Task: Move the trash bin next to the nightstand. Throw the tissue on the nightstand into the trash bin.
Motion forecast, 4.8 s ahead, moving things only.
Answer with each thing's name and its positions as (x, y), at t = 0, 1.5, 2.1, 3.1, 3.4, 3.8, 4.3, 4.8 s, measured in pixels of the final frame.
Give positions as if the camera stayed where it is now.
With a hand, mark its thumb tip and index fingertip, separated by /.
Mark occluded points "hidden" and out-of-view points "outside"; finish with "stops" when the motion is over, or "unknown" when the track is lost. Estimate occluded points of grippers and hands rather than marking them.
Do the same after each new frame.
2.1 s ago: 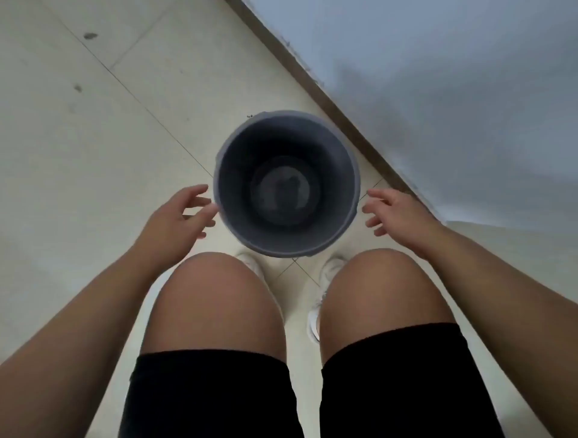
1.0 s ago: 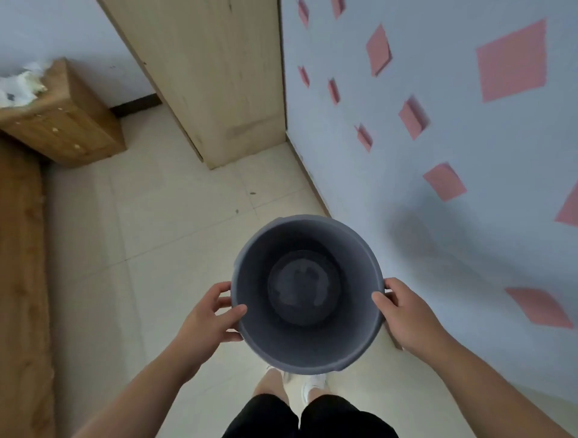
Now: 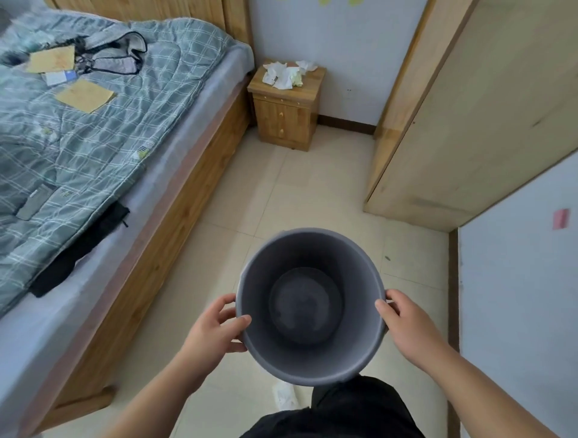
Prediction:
gray round trash bin: (311, 307) (268, 84) (270, 55) (274, 129) (275, 135) (275, 133) (276, 128) (276, 128)
left hand: (247, 315)/(248, 299) (231, 84)/(231, 80) (239, 52)/(239, 55) (254, 131)/(254, 128) (256, 137)/(256, 133) (257, 133)/(254, 132) (253, 80)/(253, 85) (270, 67)/(266, 69)
right hand: (377, 300)/(372, 309) (306, 82)/(304, 88) (303, 57)/(301, 59) (295, 131)/(294, 134) (295, 137)/(295, 140) (295, 134)/(297, 138) (291, 96)/(289, 97) (295, 66)/(302, 69)

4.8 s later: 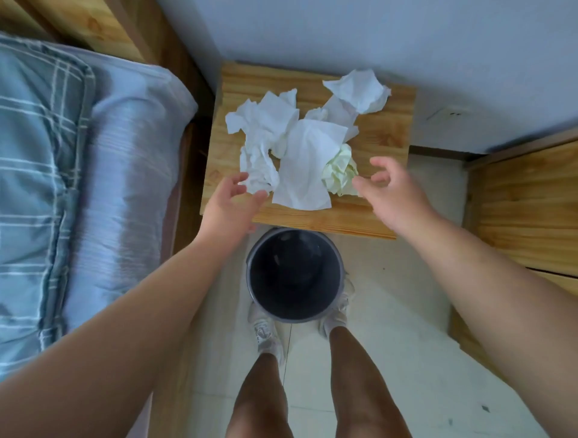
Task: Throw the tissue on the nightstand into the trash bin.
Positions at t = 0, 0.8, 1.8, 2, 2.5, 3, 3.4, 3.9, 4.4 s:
crumpled white tissue: (257, 168) (253, 169) (284, 277) (286, 257) stops
crumpled pale green tissue: (340, 171) (352, 174) (311, 267) (306, 265) stops
large flat white tissue: (307, 164) (307, 164) (307, 164) (307, 164) (307, 164) (307, 164) (307, 164) (314, 160) (304, 189)
loosely crumpled white tissue: (359, 91) (359, 91) (359, 91) (359, 91) (359, 91) (359, 91) (359, 91) (364, 110) (368, 150)
left hand: (262, 184)/(246, 170) (258, 180)/(261, 178) (272, 291)/(274, 279) (270, 284)/(273, 275) (282, 229)/(288, 220) (309, 180)/(302, 158) (303, 199)/(300, 157) (297, 183)/(304, 176) (295, 219)/(300, 212)
right hand: (353, 174)/(367, 157) (357, 178)/(359, 169) (314, 283)/(325, 265) (322, 276)/(326, 267) (348, 233)/(343, 230) (370, 137)/(367, 132) (369, 120)/(374, 80) (389, 119)/(389, 121) (392, 168)/(399, 171)

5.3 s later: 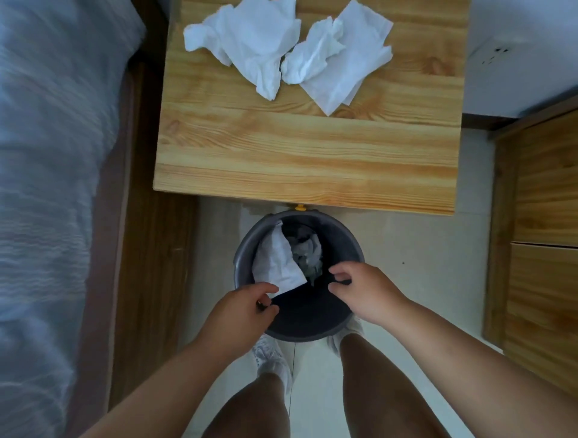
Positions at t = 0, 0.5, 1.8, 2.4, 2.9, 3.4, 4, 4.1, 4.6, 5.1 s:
large flat white tissue: (275, 264) (286, 255) stops
small folded white tissue: (262, 26) (262, 26) outside (264, 135) (282, 279) (289, 248) hidden hidden hidden hidden
thin flat white tissue: (350, 58) (350, 58) (368, 50) (402, 122) (358, 249) (302, 281) hidden hidden hidden hidden
torn white tissue strips: (237, 47) (237, 47) (237, 47) (237, 47) (237, 47) (237, 47) (237, 47) (237, 47) (250, 55) (291, 93)
small twisted white tissue: (312, 51) (312, 51) (312, 51) (312, 51) (312, 51) (312, 51) (312, 51) (312, 51) (322, 66) (339, 91)
left hand: (273, 303)/(277, 287) (291, 190)/(295, 173) outside (242, 164)/(241, 168) (270, 290)/(270, 294) (277, 294)/(280, 286) (278, 117)/(282, 119) (273, 74)/(271, 73) (301, 69)/(270, 15) (265, 86)/(277, 79)
right hand: (329, 282)/(328, 266) (370, 191)/(367, 187) (402, 25)/(399, 32) (474, 120)/(484, 127) (339, 291)/(341, 297) (319, 282)/(316, 277) (381, 109)/(370, 108) (376, 75)/(366, 74) (322, 77)/(316, 41) (346, 91)/(350, 86)

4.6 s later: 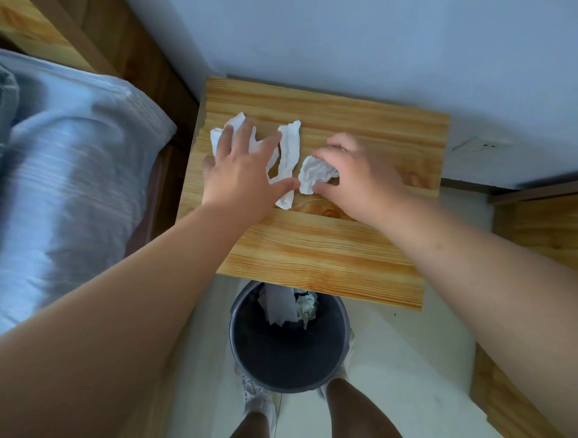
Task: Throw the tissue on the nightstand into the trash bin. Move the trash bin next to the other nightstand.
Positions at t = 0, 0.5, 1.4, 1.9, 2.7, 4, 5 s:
torn white tissue strips: (257, 155) (290, 185) (272, 337) (277, 331) (281, 316) hidden hidden
small twisted white tissue: (316, 172) (328, 197) (332, 343) (305, 329) hidden hidden hidden
left hand: (297, 179)/(276, 132) (266, 189)/(277, 179) (269, 346)/(275, 343) (278, 352)/(275, 326) (237, 334)/(233, 311) unknown
right hand: (314, 185)/(312, 153) (333, 200)/(336, 197) (333, 347)/(330, 342) (314, 342)/(314, 309) (341, 337)/(344, 327) unknown

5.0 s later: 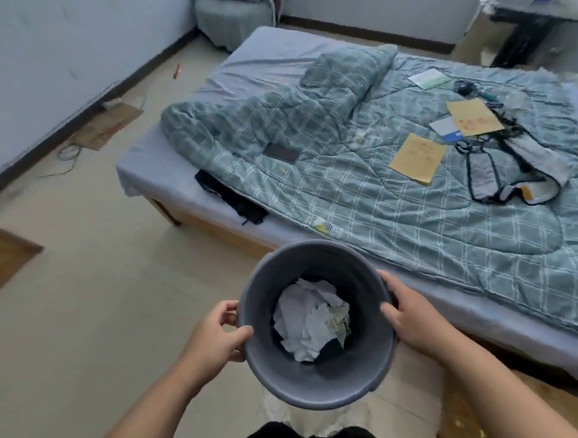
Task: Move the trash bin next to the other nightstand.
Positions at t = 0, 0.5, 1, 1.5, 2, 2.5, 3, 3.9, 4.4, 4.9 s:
gray round trash bin: (317, 324) (165, 293) (101, 218) (9, 186) outside outside (15, 41) outside outside outside
left hand: (250, 332)/(250, 314) (108, 333)/(103, 319) (54, 259)/(51, 256) outside outside outside outside outside outside outside
right hand: (378, 302)/(361, 271) (212, 247)/(183, 232) (132, 177)/(113, 172) (40, 147)/(13, 141) (13, 102)/outside (5, 59)/outside (46, 31)/(34, 17) outside outside outside

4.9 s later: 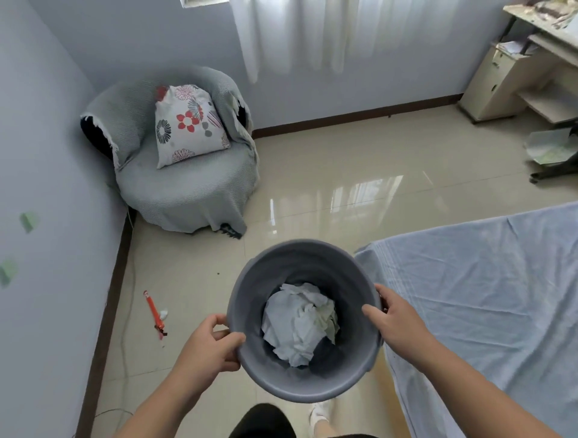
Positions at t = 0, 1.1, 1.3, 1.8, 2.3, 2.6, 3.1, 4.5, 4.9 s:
gray round trash bin: (304, 321) (335, 130) (362, 110) (423, 84) (491, 70) (540, 76) outside outside outside
left hand: (240, 337)/(237, 327) (297, 119)/(295, 122) (323, 99)/(322, 103) (386, 79)/(387, 77) (463, 54)/(462, 61) (515, 54)/(510, 64) outside/(572, 57) outside outside
right hand: (363, 305)/(357, 293) (376, 140)/(374, 138) (401, 121)/(398, 116) (460, 89)/(461, 81) (519, 85)/(524, 79) (566, 97)/(569, 90) outside outside outside

